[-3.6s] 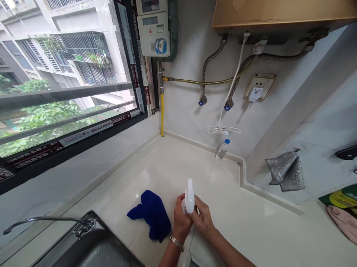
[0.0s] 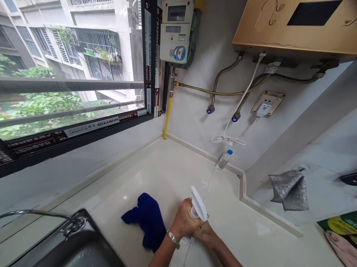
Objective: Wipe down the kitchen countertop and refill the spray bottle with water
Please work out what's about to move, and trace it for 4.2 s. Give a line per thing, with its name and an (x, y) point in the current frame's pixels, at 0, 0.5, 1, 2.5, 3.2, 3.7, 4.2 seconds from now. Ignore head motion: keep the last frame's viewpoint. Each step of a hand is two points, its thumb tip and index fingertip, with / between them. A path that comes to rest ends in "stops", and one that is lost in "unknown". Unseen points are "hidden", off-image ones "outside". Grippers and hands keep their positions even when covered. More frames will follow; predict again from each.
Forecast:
white spray bottle: (197, 208) (192, 219) (191, 218) (193, 215) (193, 212) (191, 203) (191, 212)
left hand: (206, 218)/(200, 212) (199, 228)/(189, 209) (198, 227)/(192, 213) (197, 228)/(193, 206) (195, 219)/(187, 206) unknown
right hand: (188, 227)/(188, 212) (204, 227)/(191, 205) (197, 213)/(188, 211) (202, 220)/(191, 200) (184, 204)/(184, 208) (179, 204)/(176, 209) (180, 214)/(179, 221)

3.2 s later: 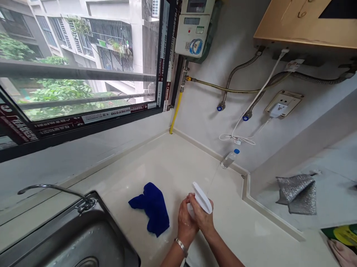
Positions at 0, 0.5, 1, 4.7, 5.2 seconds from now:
white spray bottle: (198, 202) (193, 205) (192, 211) (206, 146) (206, 146)
blue cloth: (152, 208) (152, 208) (152, 208) (150, 205) (198, 204)
right hand: (189, 194)/(188, 199) (185, 193)/(182, 198) (186, 202)/(184, 209) (150, 220)/(148, 201) (200, 212)/(197, 202)

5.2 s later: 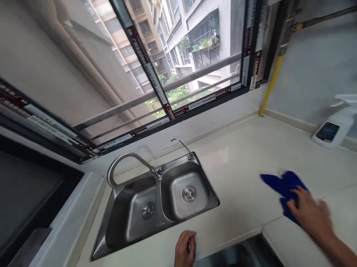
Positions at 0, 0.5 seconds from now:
blue cloth: (289, 193) (249, 203)
left hand: (191, 239)/(196, 235) (157, 247)/(159, 241)
right hand: (289, 200)/(287, 189) (234, 204)/(240, 202)

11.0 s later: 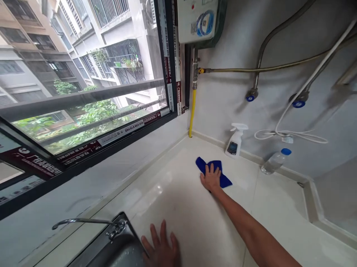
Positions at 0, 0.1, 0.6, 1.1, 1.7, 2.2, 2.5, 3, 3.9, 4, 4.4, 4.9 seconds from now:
blue cloth: (213, 172) (197, 173) (176, 212) (221, 245) (245, 262) outside outside (208, 246) (227, 236) (246, 241) outside outside
left hand: (169, 235)/(161, 223) (169, 235)/(161, 224) (165, 238)/(161, 227) (166, 234)/(162, 222) (225, 253)/(219, 245) (215, 229)/(203, 216) (204, 234)/(190, 220) (211, 226)/(204, 208) (225, 234)/(220, 215) (244, 239)/(241, 219) outside outside
right hand: (202, 174)/(207, 165) (186, 178)/(190, 167) (173, 232)/(167, 215) outside/(229, 254) (271, 256)/(254, 244) outside (272, 266)/(253, 259) outside/(262, 245) (237, 240)/(231, 219) (258, 246)/(252, 224) outside outside

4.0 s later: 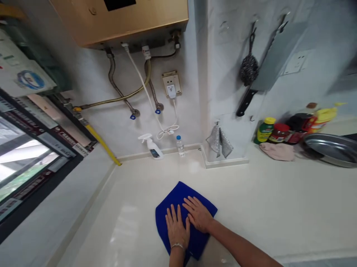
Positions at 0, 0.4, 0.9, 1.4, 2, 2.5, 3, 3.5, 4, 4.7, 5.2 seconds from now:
blue cloth: (184, 220) (247, 221) (250, 210) (314, 195) outside outside outside (279, 195) (213, 193) (194, 181) (191, 168)
left hand: (184, 218)/(178, 206) (250, 222)/(244, 202) (244, 218)/(249, 206) (308, 199)/(315, 186) outside outside outside (276, 192)/(278, 182) (208, 192)/(209, 182) (190, 180)/(190, 172) (189, 168)/(190, 160)
right hand: (189, 215)/(182, 204) (253, 219)/(247, 205) (252, 216)/(250, 198) (320, 198)/(314, 182) outside outside outside (279, 190)/(278, 179) (211, 188)/(210, 178) (193, 176)/(192, 168) (192, 165)/(192, 158)

